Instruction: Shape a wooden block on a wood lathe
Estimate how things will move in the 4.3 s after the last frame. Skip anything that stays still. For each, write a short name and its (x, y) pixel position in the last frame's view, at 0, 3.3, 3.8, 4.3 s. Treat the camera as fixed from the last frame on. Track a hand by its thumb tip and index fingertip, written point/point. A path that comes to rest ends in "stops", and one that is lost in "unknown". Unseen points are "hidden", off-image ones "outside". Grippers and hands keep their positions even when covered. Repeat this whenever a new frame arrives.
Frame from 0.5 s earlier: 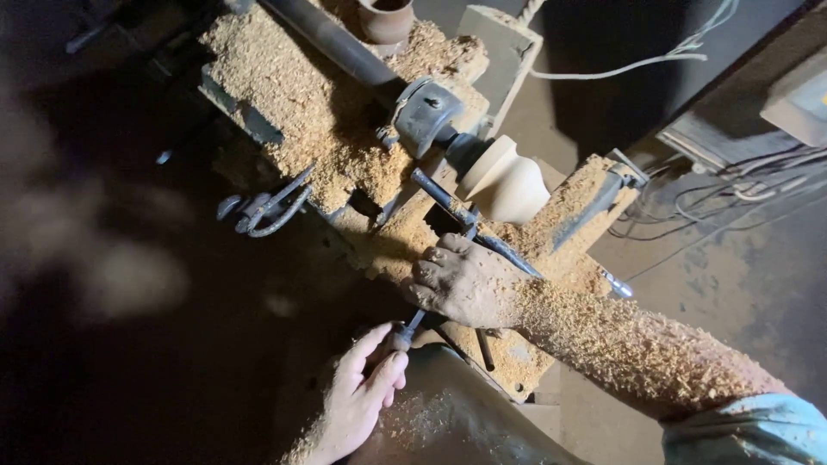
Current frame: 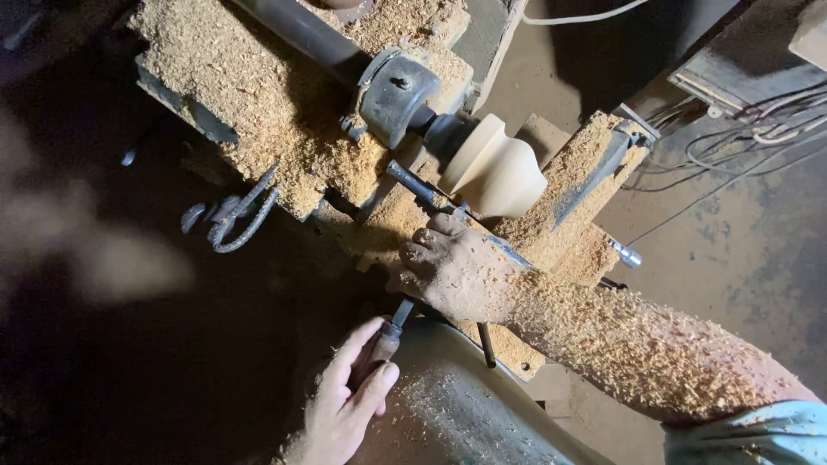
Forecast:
metal turning chisel with dark handle: (404, 311) (419, 325) (419, 332) (427, 330)
left hand: (388, 367)/(383, 321) (399, 372)/(410, 325) (398, 381)/(408, 333) (402, 378)/(414, 331)
right hand: (391, 273)/(398, 272) (421, 272)/(408, 263) (433, 272)/(410, 262) (434, 273)/(424, 263)

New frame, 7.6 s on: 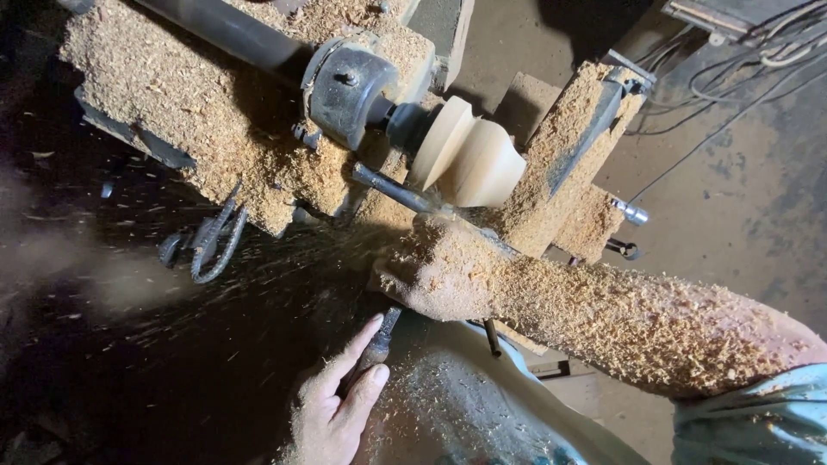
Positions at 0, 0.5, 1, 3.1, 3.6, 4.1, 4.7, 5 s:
right hand: (397, 253)/(398, 246) (411, 253)/(414, 247) (410, 266)/(403, 258) (441, 253)/(473, 258) (443, 251)/(452, 260) (401, 266)/(394, 250) (393, 276)/(391, 261) (388, 274)/(385, 259)

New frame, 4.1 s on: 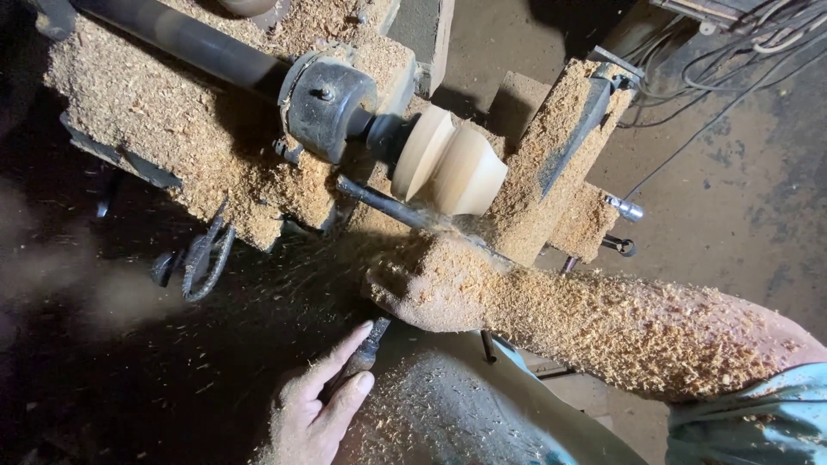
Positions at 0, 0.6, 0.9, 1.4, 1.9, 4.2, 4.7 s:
metal turning chisel with dark handle: (380, 327) (379, 325) (378, 325) (374, 324) (367, 318) (390, 310) (388, 316)
left hand: (365, 377)/(370, 329) (363, 375)/(372, 325) (363, 375)/(370, 325) (362, 373)/(363, 324) (357, 369)/(358, 323) (379, 362)/(376, 316) (373, 368)/(380, 319)
right hand: (384, 271)/(378, 255) (375, 282)/(373, 267) (370, 280)/(367, 265) (385, 256)/(379, 246) (420, 239)/(443, 251) (439, 239)/(417, 228) (430, 263)/(449, 268)

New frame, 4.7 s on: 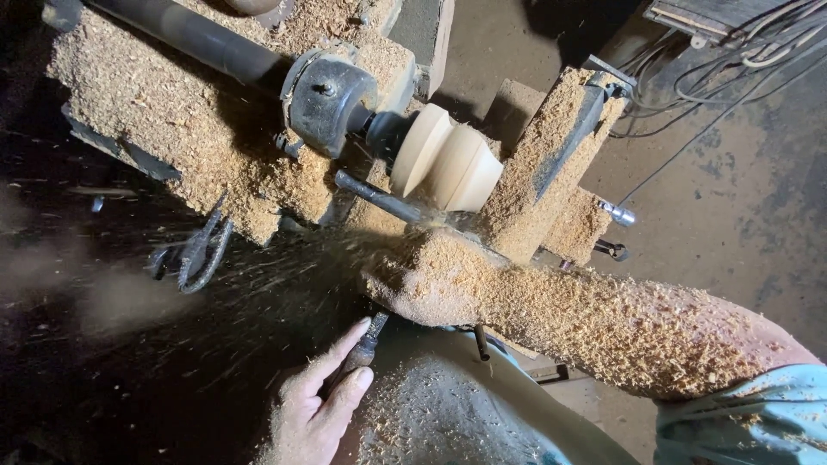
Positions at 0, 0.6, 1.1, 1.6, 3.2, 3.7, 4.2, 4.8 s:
metal turning chisel with dark handle: (379, 322) (381, 319) (380, 317) (378, 316) (366, 316) (357, 318) stops
left hand: (363, 374)/(371, 325) (363, 368)/(372, 319) (359, 364)/(369, 315) (358, 358)/(368, 308) (358, 368)/(357, 320) stops
right hand: (421, 270)/(440, 275) (387, 271)/(374, 260) (382, 268)/(383, 262) (379, 263)/(385, 255) (375, 247)/(369, 242) (378, 253)/(368, 282) (344, 272)/(329, 268) (340, 280)/(330, 277)

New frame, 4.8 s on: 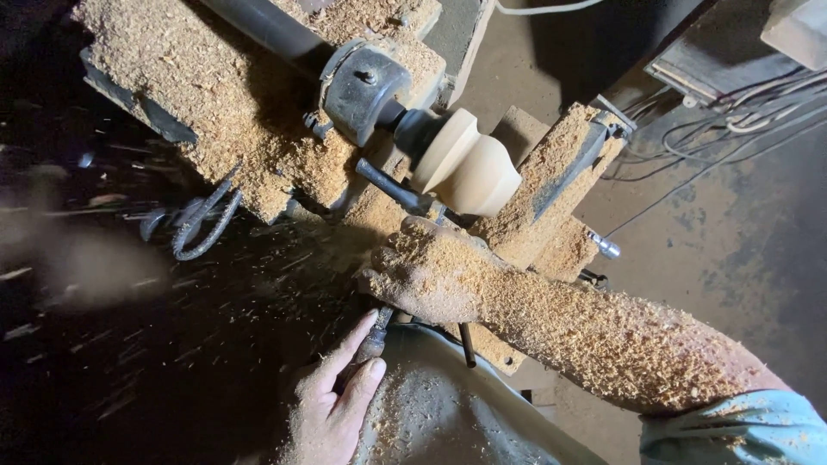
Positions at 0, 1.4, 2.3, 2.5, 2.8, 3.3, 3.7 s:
metal turning chisel with dark handle: (384, 316) (392, 326) (400, 321) (402, 321) (398, 323) (392, 321) (387, 319)
right hand: (370, 275)/(360, 271) (390, 272)/(390, 260) (404, 269)/(398, 260) (402, 272)/(396, 266) (396, 278)/(396, 266) (386, 274)/(378, 261) (381, 275)/(368, 275)

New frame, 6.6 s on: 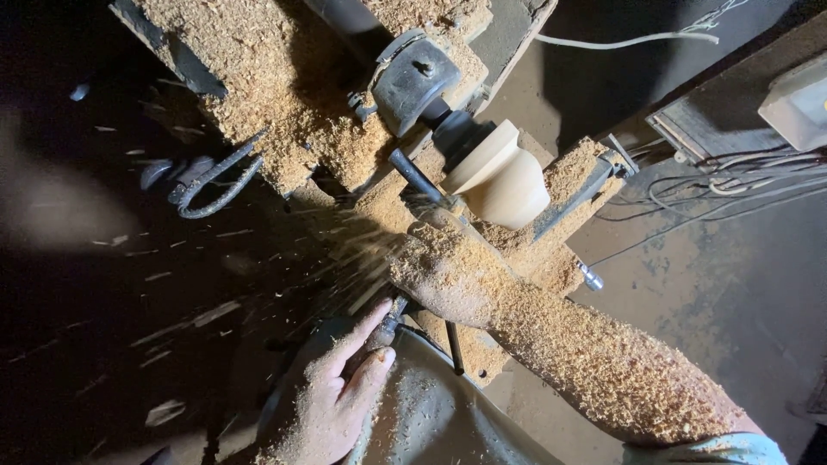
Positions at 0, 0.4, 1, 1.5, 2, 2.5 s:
right hand: (417, 237)/(386, 241) (398, 248)/(387, 248) (428, 211)/(431, 230) (446, 202)/(441, 203) (393, 260)/(391, 271) (457, 195)/(452, 197)

